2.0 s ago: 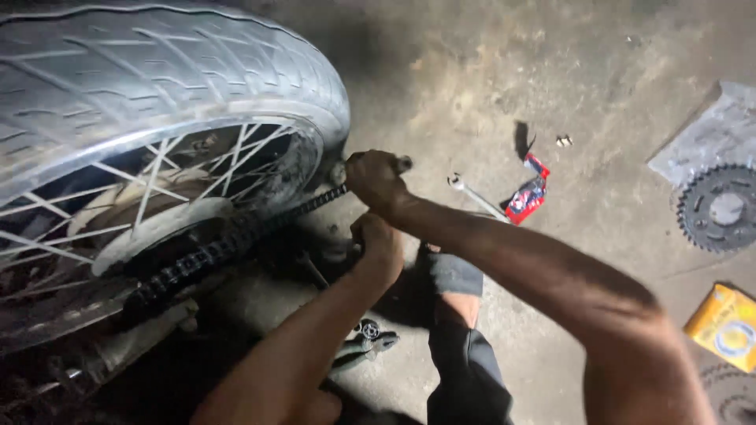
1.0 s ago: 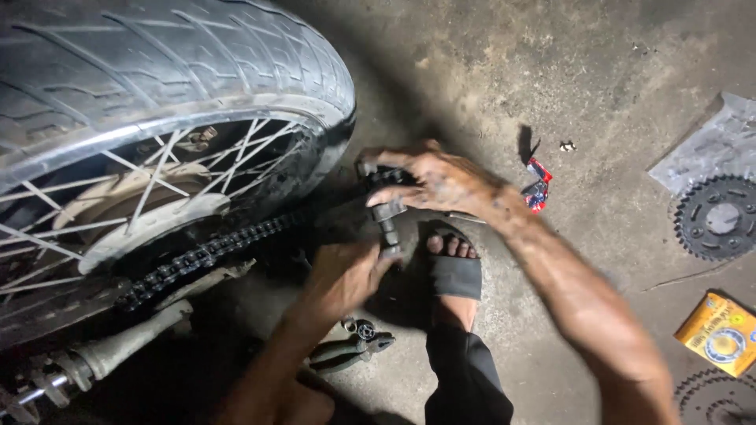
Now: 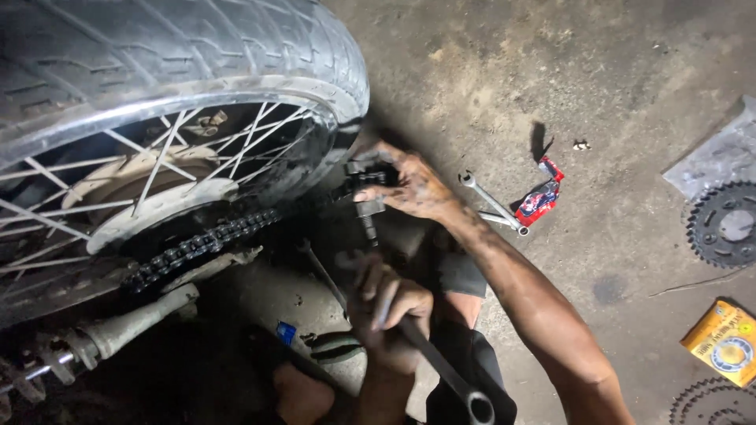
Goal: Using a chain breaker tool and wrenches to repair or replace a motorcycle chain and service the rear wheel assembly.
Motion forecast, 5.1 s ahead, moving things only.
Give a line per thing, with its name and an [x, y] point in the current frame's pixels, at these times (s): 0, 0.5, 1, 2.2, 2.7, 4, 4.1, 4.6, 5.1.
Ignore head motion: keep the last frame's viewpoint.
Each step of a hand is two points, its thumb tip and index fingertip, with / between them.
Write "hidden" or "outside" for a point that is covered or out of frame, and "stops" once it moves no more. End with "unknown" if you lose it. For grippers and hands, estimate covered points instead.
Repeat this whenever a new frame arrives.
metal chain breaker tool: [367, 201] [378, 198] [380, 194] [395, 196] [404, 204] [381, 209] [375, 201] [403, 192] [404, 182]
motorcycle drive chain: [224, 234] [234, 227] [242, 221] [247, 223] [243, 243] hidden hidden [239, 239] [264, 213]
dark steel combination wrench: [419, 340] [378, 247] [380, 242] [375, 244] [363, 253] [351, 266] [374, 255] [376, 261] hidden
left hand: [352, 275]/[356, 280] [394, 256]/[382, 245] [392, 244]/[394, 244] [381, 251]/[377, 244] [356, 280]/[350, 256] [370, 286]/[372, 284] [386, 269]/[394, 279] [414, 264]/[449, 257] [388, 258]/[377, 254]
right hand: [363, 205]/[359, 174] [366, 185]/[365, 153] [373, 175]/[370, 146] [380, 178]/[377, 148] [393, 195]/[388, 159] [407, 129]/[388, 127] [390, 108]/[358, 102] [401, 162]/[401, 184] [412, 137]/[403, 168]

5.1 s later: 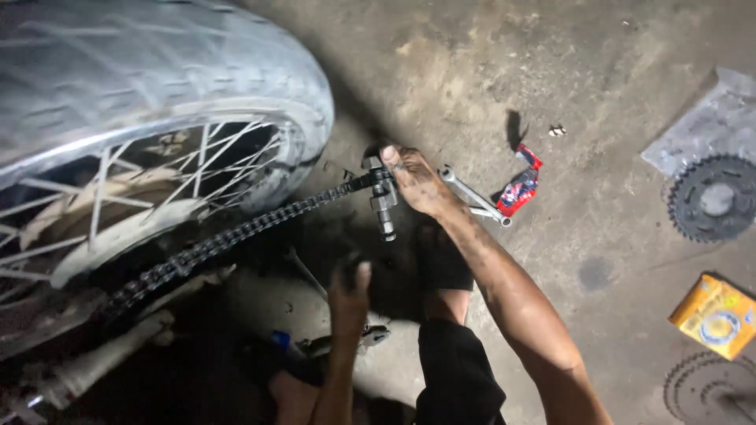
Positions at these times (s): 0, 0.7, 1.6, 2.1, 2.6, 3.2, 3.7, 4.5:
left hand: [371, 268]/[360, 263] [365, 221]/[380, 223] [364, 218]/[387, 230] [381, 227]/[391, 232] [375, 230]/[399, 234] [379, 225]/[398, 234] [373, 227]/[402, 235] [372, 230]/[401, 237]
right hand: [386, 145]/[380, 176] [368, 177]/[371, 157] [371, 182]/[386, 169] [375, 181]/[393, 170] [364, 192]/[384, 174] [367, 185]/[389, 169] stops

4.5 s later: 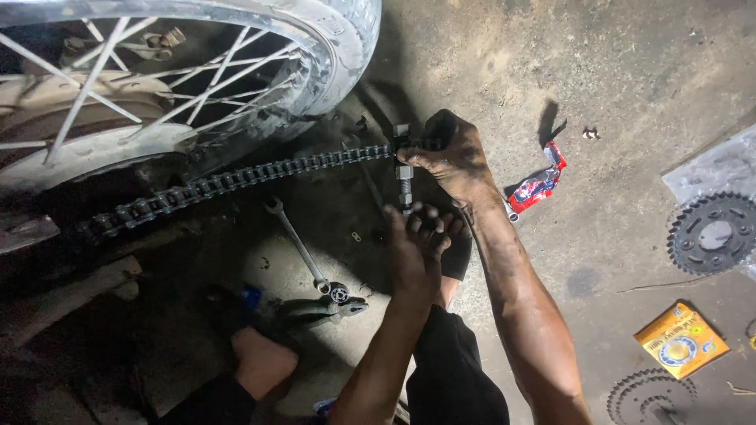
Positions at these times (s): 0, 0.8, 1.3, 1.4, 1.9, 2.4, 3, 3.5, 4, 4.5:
left hand: [389, 206]/[419, 219] [393, 207]/[415, 219] [386, 208]/[424, 212] [382, 207]/[420, 211] [392, 211]/[420, 218] [390, 211]/[418, 218] [386, 213]/[421, 221] [384, 212]/[420, 217] [405, 195]/[401, 203] [400, 190]/[401, 208]

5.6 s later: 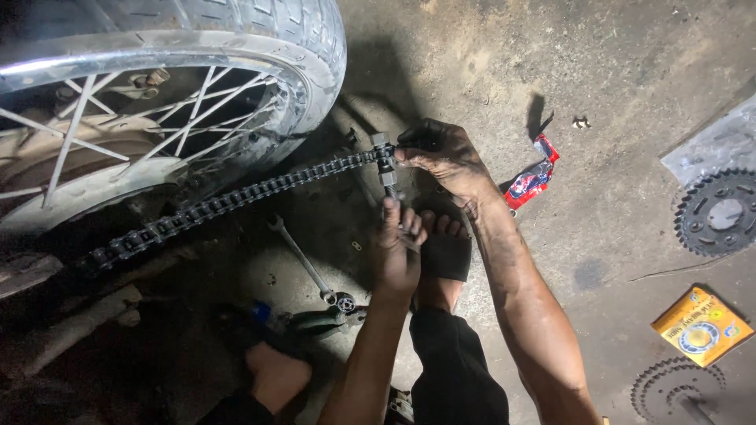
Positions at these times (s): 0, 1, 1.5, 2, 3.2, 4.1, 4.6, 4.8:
metal chain breaker tool: [385, 170] [395, 164] [421, 165] [473, 210] stops
motorcycle drive chain: [230, 201] [230, 202] [162, 241] stops
green-handled pliers: [321, 320] [321, 320] [321, 320] [321, 320] [321, 320] [330, 347] [419, 331] [473, 331]
short piece of chain: hidden [426, 147] [494, 138] [631, 217] stops
left hand: [387, 199]/[401, 214] [395, 193]/[408, 210] [404, 200]/[419, 222] [332, 263]/[325, 256] outside [149, 339]/[147, 336] unknown
right hand: [393, 155]/[402, 141] [405, 149]/[406, 139] [477, 148]/[483, 129] [498, 212]/[491, 207] [328, 337]/[331, 325] [352, 356]/[337, 342] [435, 355]/[438, 333] [496, 331]/[516, 313]

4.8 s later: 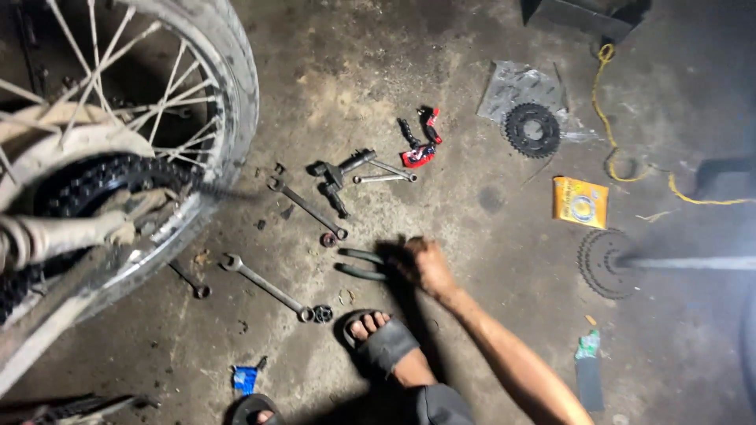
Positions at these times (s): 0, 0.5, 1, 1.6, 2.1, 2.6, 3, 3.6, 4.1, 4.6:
motorcycle drive chain: [130, 171] [109, 223] [129, 220] outside outside outside outside outside outside outside
right hand: [400, 261]/[403, 239] [415, 120]/[415, 123] [357, 179]/[347, 173] [112, 340]/[117, 322] [96, 359]/[100, 348] [112, 346]/[111, 335] [174, 262]/[189, 251] [128, 301]/[143, 281] [102, 313]/[124, 283] [112, 307]/[136, 284]

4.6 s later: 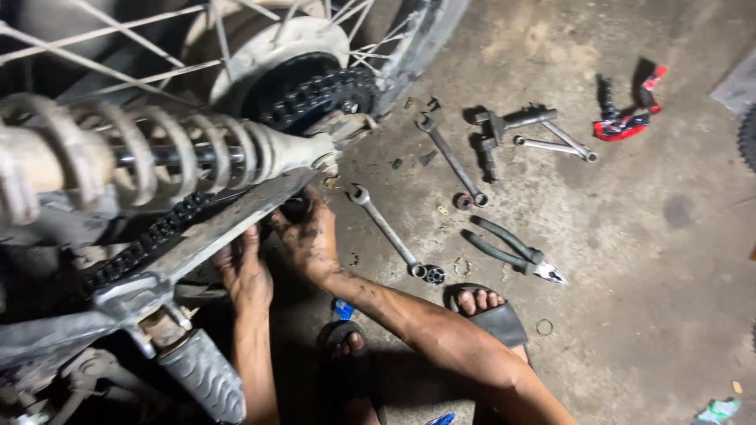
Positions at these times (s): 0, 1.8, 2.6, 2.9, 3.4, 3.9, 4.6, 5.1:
motorcycle drive chain: [159, 234] [186, 236] [192, 219] [153, 243] [160, 251] [159, 252] [167, 250] [153, 255]
left hand: [256, 226]/[241, 217] [314, 293]/[316, 283] [273, 243]/[267, 231] [248, 245]/[244, 244] [260, 252]/[256, 257] [258, 254]/[252, 257] [260, 254]/[254, 259] [257, 255]/[255, 267]
right hand: [282, 210]/[301, 193] [324, 289]/[316, 267] [254, 240]/[259, 237] [285, 244]/[285, 243] [279, 241]/[277, 242] [267, 252]/[254, 222] [290, 248]/[272, 220] [275, 243]/[273, 236]

